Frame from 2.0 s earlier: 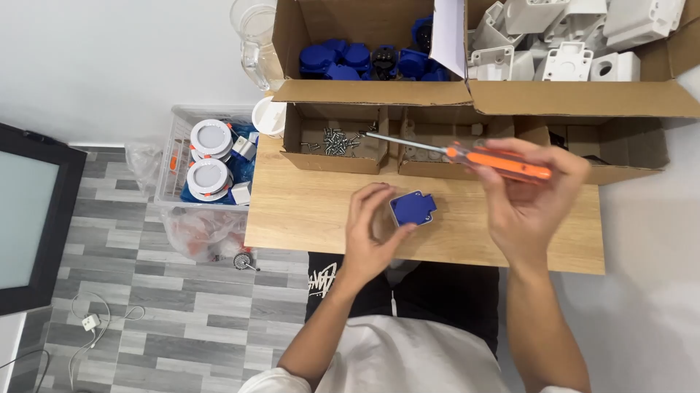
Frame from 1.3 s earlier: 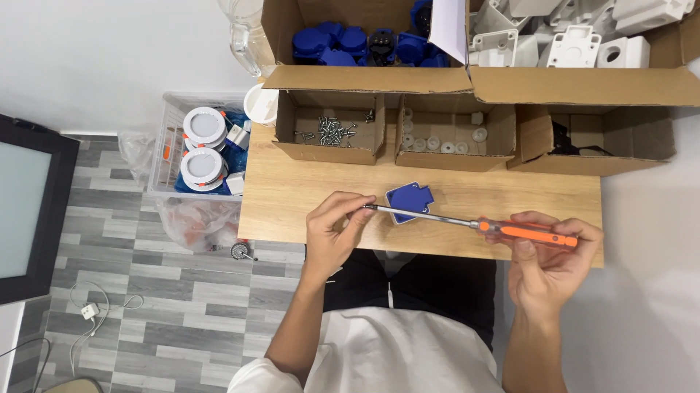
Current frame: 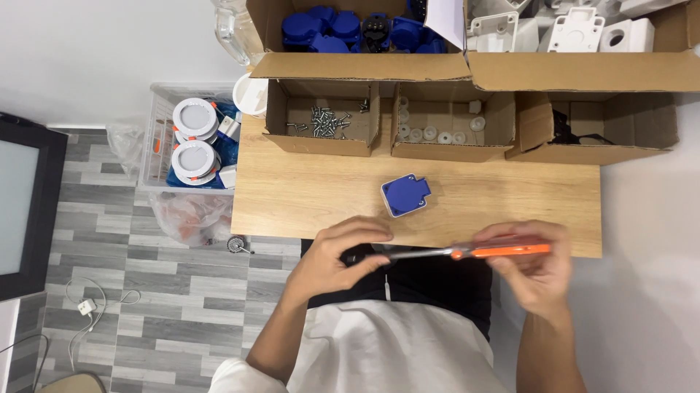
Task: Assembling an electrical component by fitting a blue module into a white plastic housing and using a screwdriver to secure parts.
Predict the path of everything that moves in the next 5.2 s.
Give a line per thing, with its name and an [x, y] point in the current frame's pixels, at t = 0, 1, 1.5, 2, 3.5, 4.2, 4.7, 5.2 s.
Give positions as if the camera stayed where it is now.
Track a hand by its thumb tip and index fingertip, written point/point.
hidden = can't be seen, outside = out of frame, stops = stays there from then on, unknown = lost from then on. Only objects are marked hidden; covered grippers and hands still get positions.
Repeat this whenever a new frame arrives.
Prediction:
orange-handled screwdriver: [459, 252] [328, 234] [364, 198] [371, 199] hidden hidden hidden hidden
small silver screw: hidden [392, 232] [395, 208] [393, 208] hidden hidden hidden hidden
left hand: [389, 262]/[393, 239] [331, 248]/[260, 208] [370, 210]/[341, 165] [371, 207]/[378, 182] [364, 193]/[405, 205] [381, 144]/[379, 163] [384, 200]/[465, 224] [400, 176]/[397, 186]
right hand: [494, 258]/[518, 234] [398, 220]/[404, 171] [399, 221]/[407, 174] [397, 220]/[406, 175] [401, 213]/[402, 174] [399, 220]/[407, 179] [419, 204]/[415, 205] [402, 214]/[411, 178]

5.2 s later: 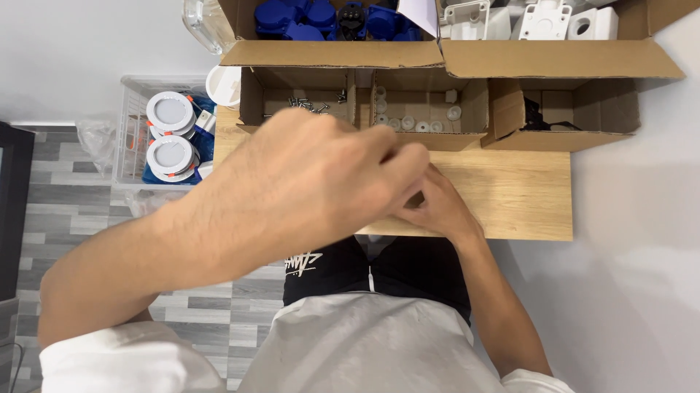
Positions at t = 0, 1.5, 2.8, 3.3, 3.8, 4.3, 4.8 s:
left hand: [374, 165]/[371, 175] [347, 202]/[427, 219] [350, 157]/[367, 171] [375, 197]/[418, 218] [354, 183]/[390, 188] [350, 176]/[410, 203] [366, 206]/[388, 204]
right hand: [383, 205]/[391, 170] [384, 190]/[384, 185] [387, 204]/[403, 209] [396, 201]/[391, 177] [388, 206]/[395, 190] [378, 207]/[389, 178] [384, 205]/[395, 184]

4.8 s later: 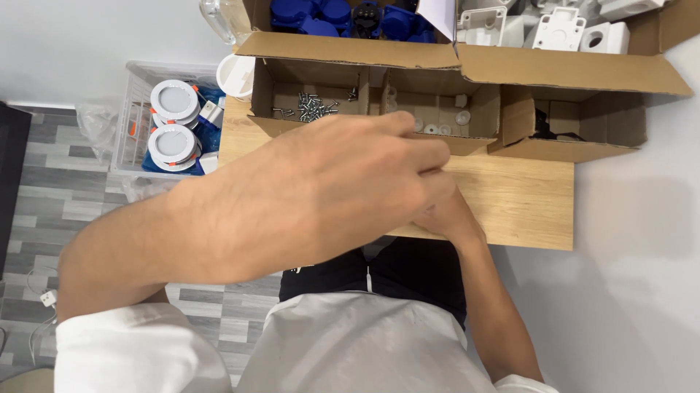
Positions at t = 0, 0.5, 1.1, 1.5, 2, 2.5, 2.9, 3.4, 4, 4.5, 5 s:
orange-handled screwdriver: hidden [413, 186] [401, 183] [374, 195] [386, 181] [325, 190] [307, 63] [300, 76] [244, 138] [273, 193] [273, 196]
small silver screw: hidden hidden hidden hidden hidden hidden hidden hidden [366, 111] [403, 199] [403, 206]
left hand: [384, 202]/[406, 202] [423, 214]/[447, 176] [399, 197]/[441, 136] [366, 188]/[400, 178] [373, 195]/[388, 182] [239, 206]/[343, 207] [314, 74]/[264, 49] [314, 87]/[246, 58] [257, 144]/[128, 145] [277, 193]/[165, 182] [274, 197]/[168, 183]
right hand: [391, 205]/[403, 185] [397, 201]/[403, 172] [387, 201]/[389, 162] [383, 209]/[391, 165] [386, 210]/[392, 166] [387, 213]/[396, 167] [385, 211]/[397, 165] [389, 207]/[395, 164] [384, 224]/[396, 165] [389, 212]/[406, 190] [402, 210]/[408, 209]

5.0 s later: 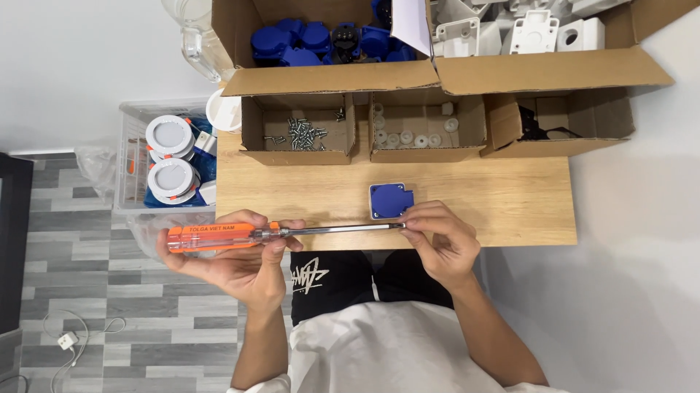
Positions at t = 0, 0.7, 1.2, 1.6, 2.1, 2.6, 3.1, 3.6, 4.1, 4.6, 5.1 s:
orange-handled screwdriver: [273, 231] [278, 253] [227, 251] [265, 227] [332, 210] [372, 197] [368, 194] [358, 218] hidden hidden hidden
blue socket module in white housing: [390, 201] [390, 201] [390, 201] [393, 204] [394, 206] [395, 207] [396, 207] [399, 208] [399, 211] [398, 214] [395, 219]
small silver screw: [374, 215] [374, 215] [375, 215] [400, 221] stops
small silver screw: [402, 226] [397, 237] [361, 201] [348, 210] [376, 209] hidden hidden hidden hidden hidden hidden
left hand: [275, 232]/[170, 233] [280, 266]/[188, 261] [216, 261]/[118, 294] [280, 242]/[185, 238] [350, 229]/[306, 193] [379, 200]/[392, 171] [402, 206]/[345, 184] [342, 217]/[373, 228] [419, 187]/[359, 183] [338, 200]/[391, 211] [323, 224]/[393, 238]
right hand: [402, 228]/[408, 227] [397, 236]/[402, 237] [365, 231]/[397, 179] [390, 226]/[382, 192] [388, 227]/[386, 184] [389, 228]/[386, 185] [386, 227]/[384, 185] [385, 229]/[385, 184] [389, 226]/[387, 188] [385, 227]/[389, 181] [384, 223]/[395, 213]

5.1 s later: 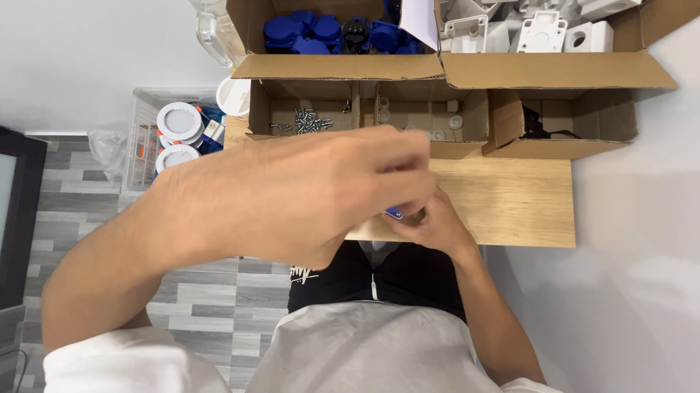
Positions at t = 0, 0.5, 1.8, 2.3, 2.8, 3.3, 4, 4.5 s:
blue socket module in white housing: [395, 211] [397, 203] [400, 206] [392, 197] [394, 206] [392, 201] [394, 210] [397, 204]
left hand: [321, 198]/[387, 214] [382, 166]/[379, 171] [365, 178]/[375, 189] [373, 189]/[398, 213] [407, 189]/[379, 145] [332, 154]/[360, 176] [406, 198]/[383, 159] [336, 173]/[386, 188]
right hand: [383, 214]/[394, 205] [386, 216]/[387, 176] [384, 216]/[387, 173] [386, 216]/[388, 180] [384, 217]/[384, 178] [384, 220]/[388, 177] stops

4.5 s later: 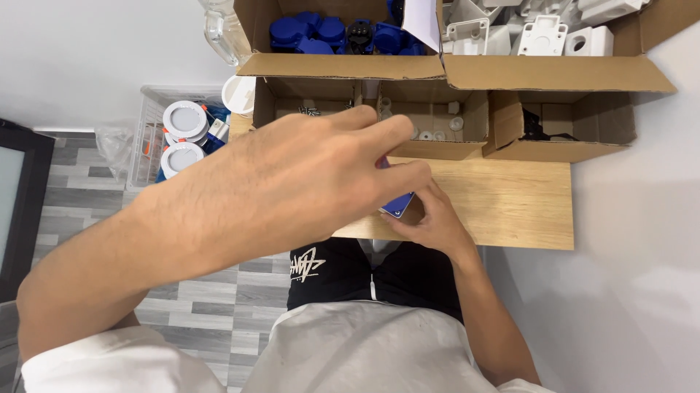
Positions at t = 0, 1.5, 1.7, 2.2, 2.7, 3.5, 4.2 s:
orange-handled screwdriver: hidden hidden [358, 163] [368, 143] [368, 153] [407, 202] [384, 157]
left hand: [337, 167]/[384, 181] [356, 180]/[389, 199] [377, 194]/[383, 142] [340, 137]/[408, 136] [368, 175]/[387, 147] [383, 198]/[426, 177] [365, 131]/[412, 172]
right hand: [384, 214]/[390, 178] [383, 212]/[388, 183] [382, 217]/[386, 177] [388, 218]/[390, 182] [385, 220]/[390, 187] [390, 220]/[396, 198] [385, 216]/[388, 184]

